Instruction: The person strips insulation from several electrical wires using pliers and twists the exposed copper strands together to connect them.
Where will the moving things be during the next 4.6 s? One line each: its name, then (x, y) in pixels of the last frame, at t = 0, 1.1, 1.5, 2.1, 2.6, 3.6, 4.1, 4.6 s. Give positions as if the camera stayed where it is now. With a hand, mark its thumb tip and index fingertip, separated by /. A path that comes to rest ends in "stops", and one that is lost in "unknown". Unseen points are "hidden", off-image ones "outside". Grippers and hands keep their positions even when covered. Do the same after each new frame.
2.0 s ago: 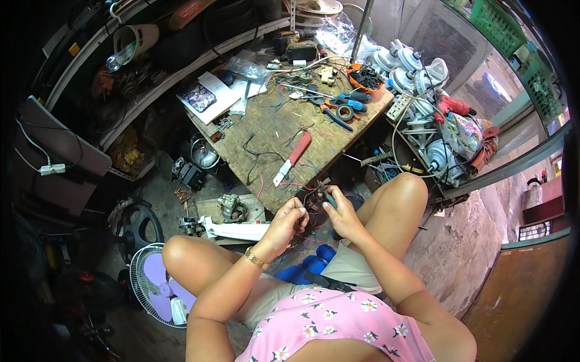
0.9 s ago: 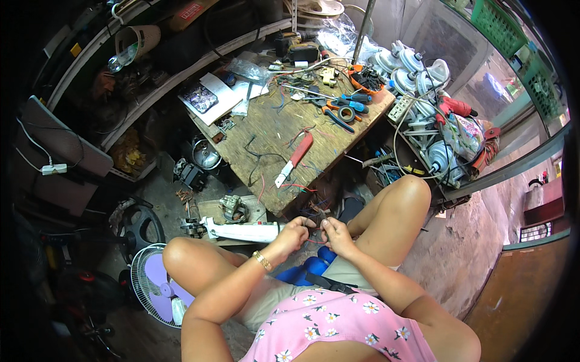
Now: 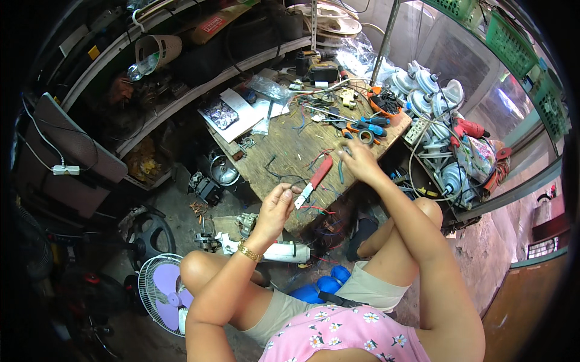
red-handled knife: (314, 181) (314, 181) (314, 181) (311, 188) (319, 162) (308, 170) (303, 178) (305, 178)
green-handled cutting pliers: (343, 165) (350, 154) stops
short black wire: (295, 186) (300, 191) (300, 197) (275, 188) (279, 157) (305, 149) (316, 155) (317, 156)
left hand: (292, 190)/(301, 192) (284, 196)/(285, 195) (273, 196)/(270, 187) (270, 188)/(275, 182) (269, 176)/(276, 163) (288, 172)/(289, 174) (295, 178)/(298, 176) (299, 181)/(300, 175)
right hand: (340, 155)/(342, 152) (322, 186)/(330, 195) (330, 197)/(340, 205) (318, 174)/(314, 171) (323, 173)/(323, 157) (306, 166)/(300, 162) (303, 176)/(300, 170) (306, 175)/(303, 172)

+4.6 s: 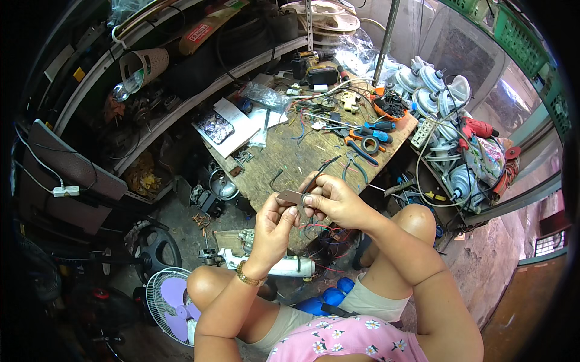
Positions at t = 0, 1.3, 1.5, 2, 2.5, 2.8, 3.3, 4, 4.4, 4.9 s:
red-handled knife: (304, 200) (318, 191) (318, 191) (353, 194) (325, 198) (328, 197) (333, 190) (384, 188) (367, 180) (347, 210)
short black wire: (316, 176) (314, 190) (313, 192) (308, 199) (316, 200) (318, 203) (320, 201) (319, 201) (326, 205) (321, 207)
left hand: (297, 206)/(298, 199) (299, 217)/(297, 216) (298, 220)/(297, 218) (293, 224)/(292, 224) (301, 224)/(300, 222) (304, 228)/(302, 227) (305, 230)/(302, 228) (297, 228)/(294, 229) (311, 226)/(308, 213) (316, 210)/(313, 215)
right hand: (305, 198)/(302, 194) (318, 188)/(312, 188) (319, 188)/(314, 187) (345, 182)/(332, 167) (325, 196)/(320, 189) (328, 194)/(323, 191) (332, 186)/(326, 184) (383, 184)/(366, 172) (343, 188)/(347, 189) (328, 198)/(326, 202)

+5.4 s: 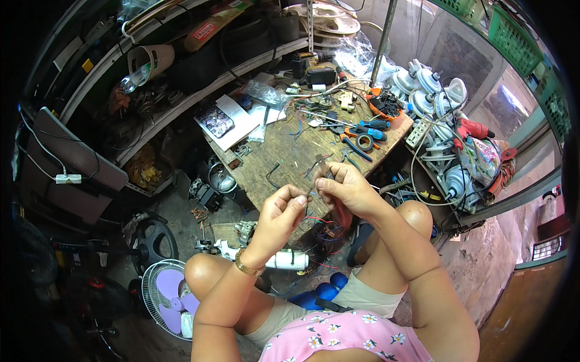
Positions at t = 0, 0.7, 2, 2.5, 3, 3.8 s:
red-handled knife: (335, 195) (314, 200) (327, 206) (326, 213) (304, 221) (311, 259)
short black wire: (311, 191) (305, 205) (303, 196) (305, 209) (279, 197) (284, 263)
left hand: (304, 196)/(305, 201) (302, 202)/(301, 205) (300, 200)/(299, 194) (237, 171)/(242, 174) (263, 176)/(264, 180) (167, 152)/(171, 155)
right hand: (317, 182)/(313, 179) (313, 202)/(309, 193) (310, 190)/(308, 193) (305, 190)/(302, 193) (278, 194)/(278, 206) (298, 273)/(301, 265)

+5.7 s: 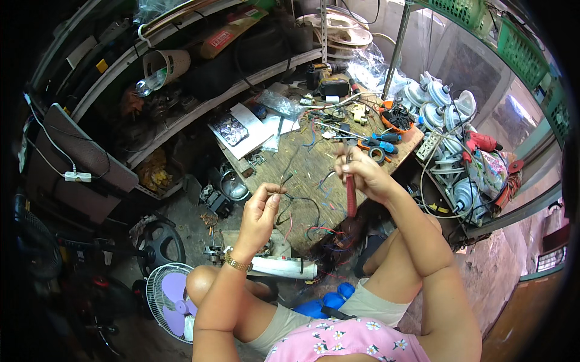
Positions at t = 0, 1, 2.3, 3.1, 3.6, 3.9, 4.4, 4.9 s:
red-handled knife: (351, 184) (312, 202) (366, 183) (323, 197) (326, 194) (331, 186) (376, 175) (344, 189)
short black wire: (285, 176) (323, 175) (320, 190) (327, 184) (329, 184) (327, 185) (325, 209) (318, 192)
left hand: (279, 197)/(283, 196) (300, 206)/(302, 201) (298, 218)/(301, 227) (303, 213)/(307, 220) (306, 218)/(310, 227) (307, 218)/(310, 226) (305, 227)/(307, 235) (297, 218)/(302, 225)
right hand: (341, 173)/(334, 159) (312, 202)/(306, 195) (346, 162)/(339, 154) (324, 196)/(321, 187) (327, 194)/(322, 187) (330, 186)/(327, 179) (366, 151)/(360, 144) (340, 182)/(333, 172)

